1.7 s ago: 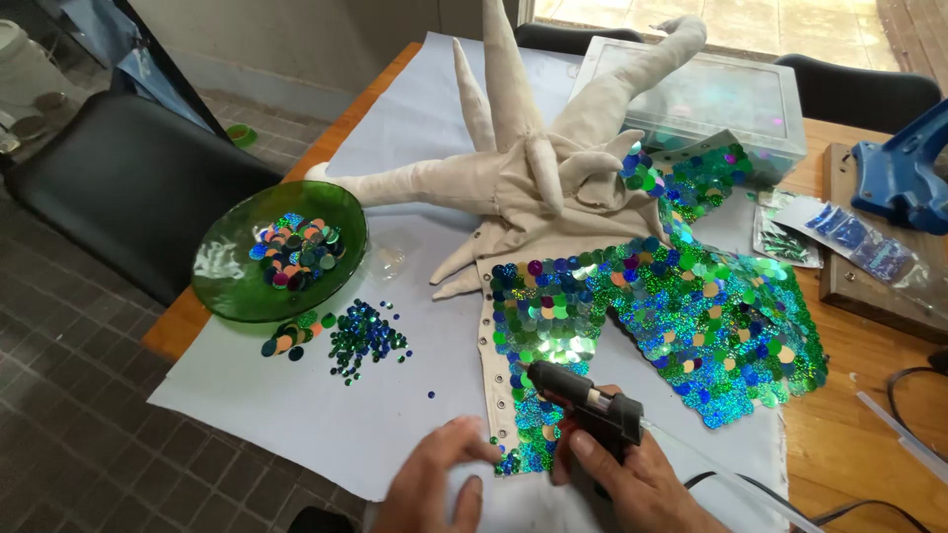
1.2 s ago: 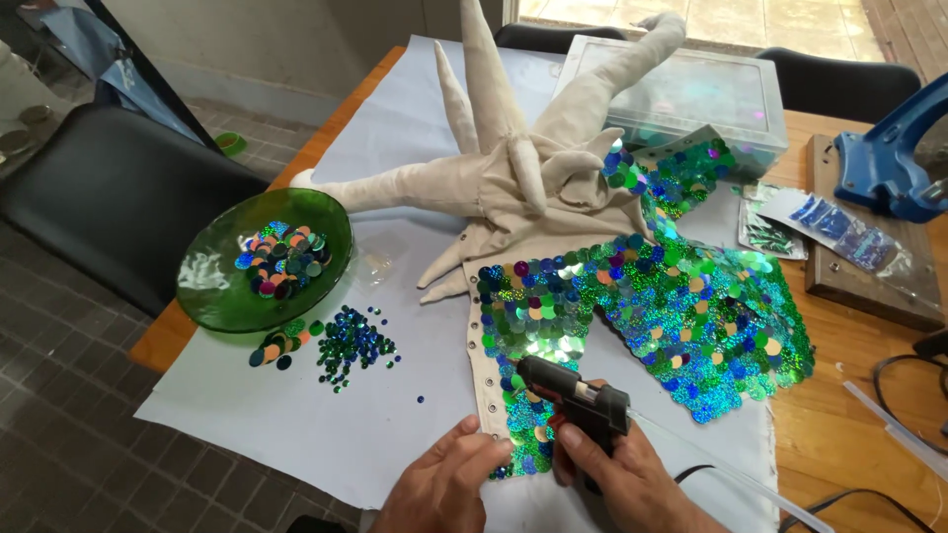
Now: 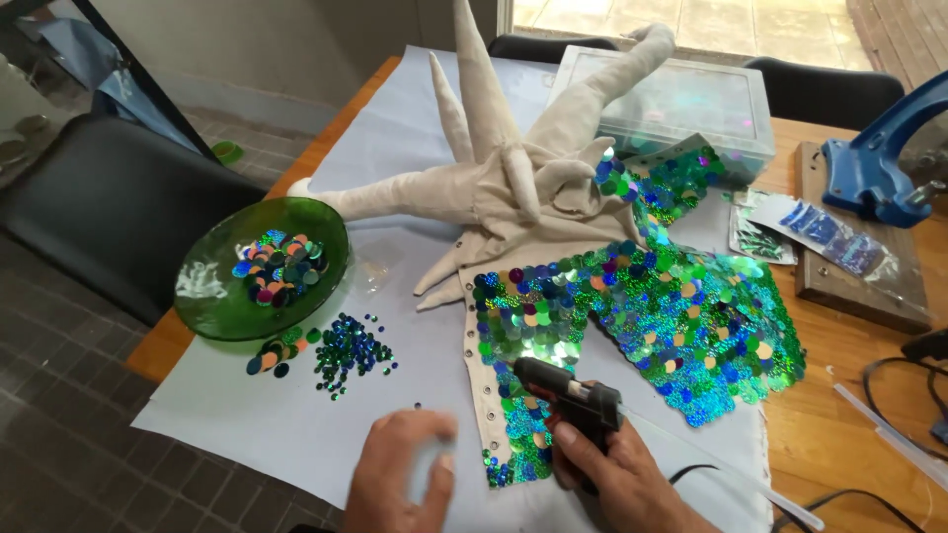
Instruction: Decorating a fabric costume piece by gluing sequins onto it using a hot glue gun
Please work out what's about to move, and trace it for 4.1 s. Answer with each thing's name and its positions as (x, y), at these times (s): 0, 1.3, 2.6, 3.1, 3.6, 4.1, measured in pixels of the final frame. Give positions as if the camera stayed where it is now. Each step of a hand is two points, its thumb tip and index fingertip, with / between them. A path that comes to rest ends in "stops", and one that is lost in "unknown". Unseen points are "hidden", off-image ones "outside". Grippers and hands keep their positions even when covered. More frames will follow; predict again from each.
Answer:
black hot glue gun: (572, 394) (486, 528) hidden hidden hidden hidden
left hand: (448, 463)/(456, 426) (481, 508)/(499, 501) unknown
right hand: (560, 425)/(551, 405) (558, 452)/(545, 448) (619, 432)/(602, 439) (527, 498)/(515, 477) (517, 489)/(518, 488) (506, 464)/(520, 475)

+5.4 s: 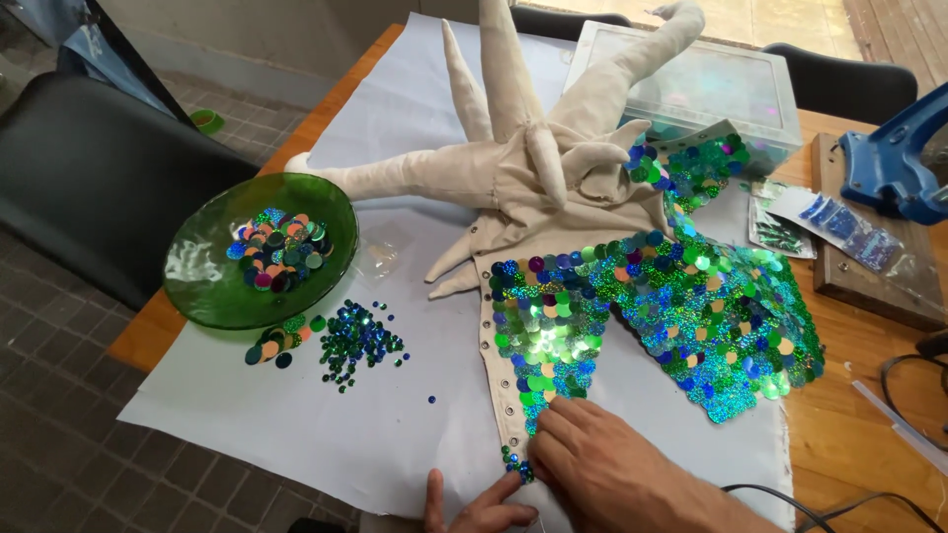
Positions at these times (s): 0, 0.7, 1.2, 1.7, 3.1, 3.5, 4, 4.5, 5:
black hot glue gun: hidden hidden hidden hidden (606, 400) (616, 414) (591, 455) (584, 460) (578, 453)
left hand: (500, 486)/(532, 491) (516, 514)/(536, 529) (498, 506)/(534, 512) (528, 527)/(532, 523) (430, 449)/(430, 413) (429, 456)/(423, 418) (428, 479)/(433, 481) (524, 479)/(506, 481) (521, 475)/(508, 470)
right hand: (533, 470)/(541, 466) (523, 474)/(534, 479) (535, 484)/(560, 481) (608, 532)/(598, 508) (587, 425)/(567, 414) (616, 445)/(603, 422) (598, 478)/(589, 481) (587, 479)/(614, 501) (580, 479)/(598, 490)

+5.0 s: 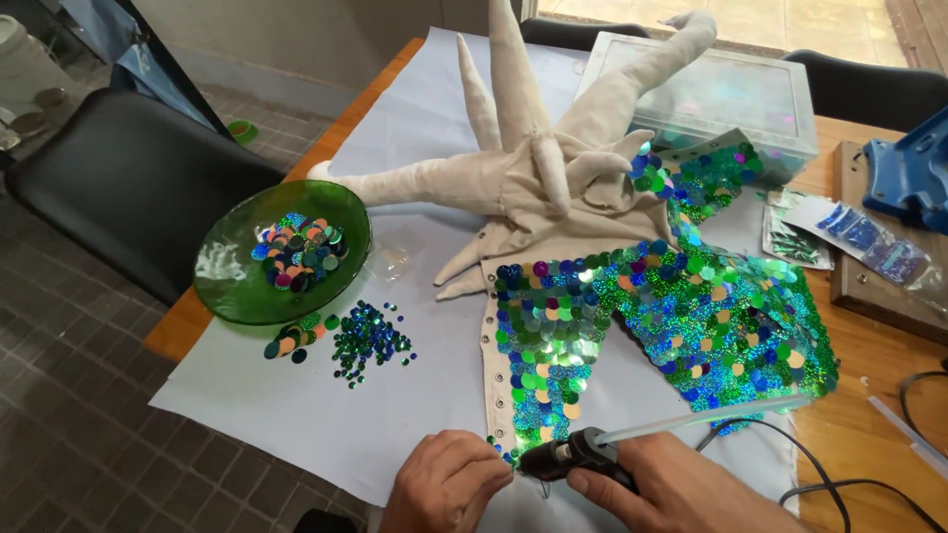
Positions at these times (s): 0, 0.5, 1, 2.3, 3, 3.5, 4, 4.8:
black hot glue gun: (570, 455) (571, 454) (574, 451) (600, 445) (602, 439) (608, 430) (608, 425) (636, 395)
left hand: (515, 474)/(501, 468) (515, 472)/(502, 470) (518, 468)/(508, 468) (535, 496)/(523, 479) (507, 499)/(510, 486) outside/(515, 489) (440, 437)/(404, 405) (293, 401)/(275, 401)
right hand: (570, 480)/(589, 492) (567, 480)/(591, 492) (575, 476)/(600, 493) (603, 463)/(560, 467) (611, 456)/(614, 496) (618, 446)/(588, 481) (618, 439)/(607, 482) (658, 406)/(623, 442)

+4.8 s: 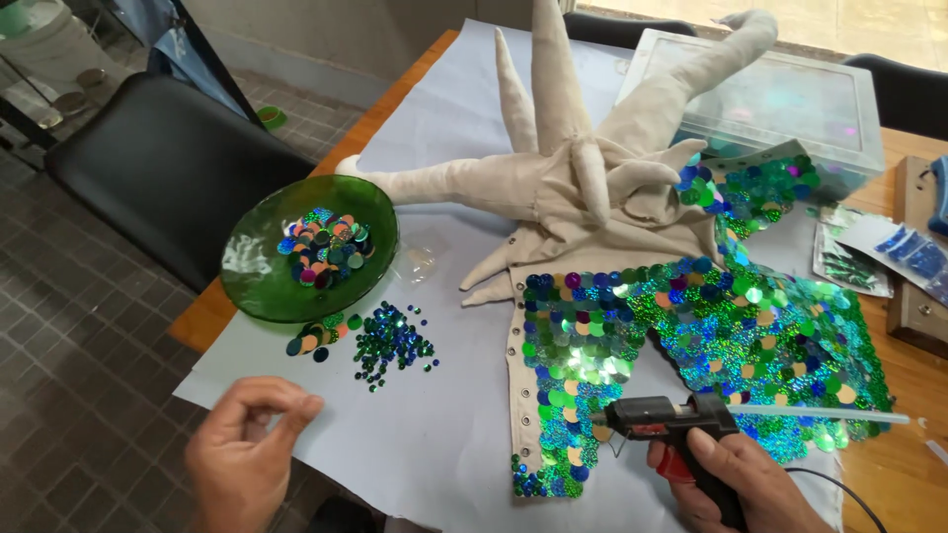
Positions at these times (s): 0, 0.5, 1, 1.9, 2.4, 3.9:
left hand: (316, 404)/(298, 402) (415, 437)/(393, 446) (525, 505)/(534, 476) (528, 506)/(531, 479) (468, 465)/(462, 462) (378, 330)/(384, 322)
right hand: (694, 434)/(653, 467) (685, 432)/(651, 474) (682, 436)/(641, 479) (680, 439)/(640, 480) (680, 441)/(642, 483) (678, 437)/(635, 461)

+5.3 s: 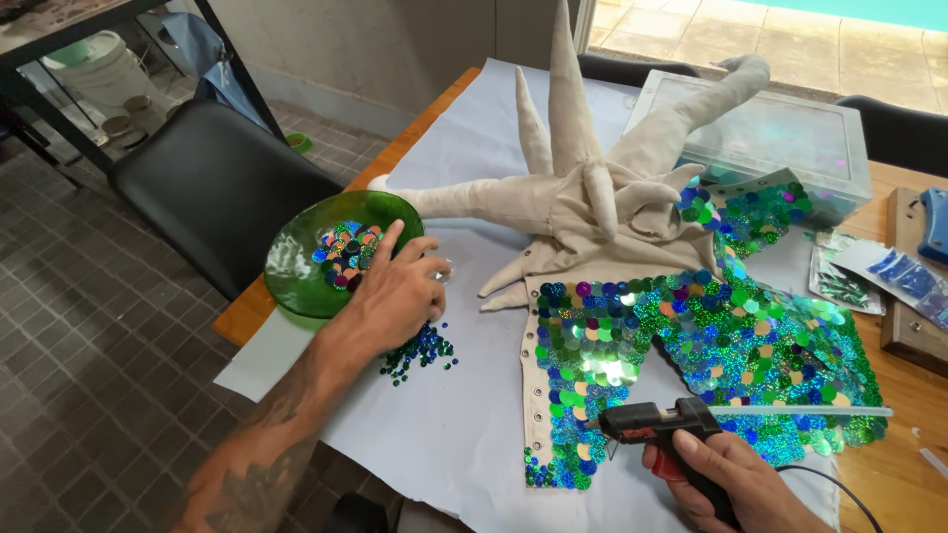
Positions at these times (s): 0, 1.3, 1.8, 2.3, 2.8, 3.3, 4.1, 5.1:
black hot glue gun: (661, 423) (595, 448) (588, 444) (586, 442) (586, 441) (588, 444) (641, 430) (634, 440)
left hand: (441, 306)/(437, 316) (532, 455)/(524, 453) (534, 458)/(526, 453) (533, 459)/(527, 453) (535, 460)/(527, 452) (535, 464)/(531, 456) (521, 475)/(529, 454) (509, 468)/(525, 454)
right hand: (675, 435)/(644, 465) (600, 454)/(615, 502) (590, 451)/(616, 500) (587, 448)/(619, 502) (588, 448)/(619, 501) (593, 450)/(618, 504) (652, 432)/(648, 497) (643, 442)/(680, 520)

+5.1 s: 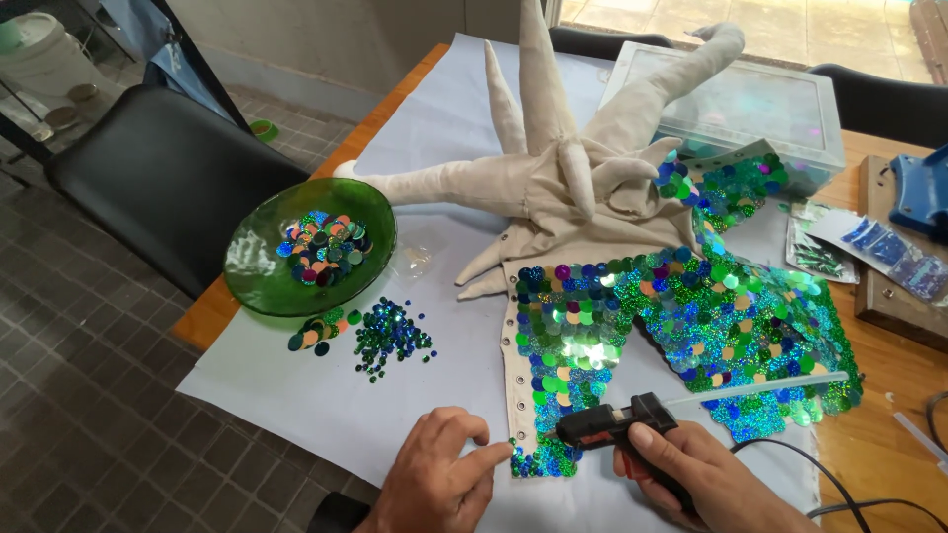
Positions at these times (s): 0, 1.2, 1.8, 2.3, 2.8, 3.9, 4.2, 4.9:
black hot glue gun: (616, 423) (608, 423) (610, 426) (625, 414) (626, 417) (618, 424) (598, 436) (581, 431)
small dark sequin: hidden hidden hidden hidden hidden (428, 380) (500, 440) (529, 449)
left hand: (491, 460)/(506, 446) (529, 489)/(517, 453) (510, 477)/(493, 472) (398, 398)/(377, 397) (374, 327)/(373, 331) (428, 386)/(426, 382) (498, 442)/(497, 443) (524, 448)/(525, 446)
right hand: (625, 426)/(664, 501) (616, 430)/(639, 494) (617, 431)/(635, 490) (648, 427)/(648, 468) (644, 415)/(620, 463) (639, 461)/(625, 452) (601, 447)/(615, 494) (578, 442)/(634, 482)

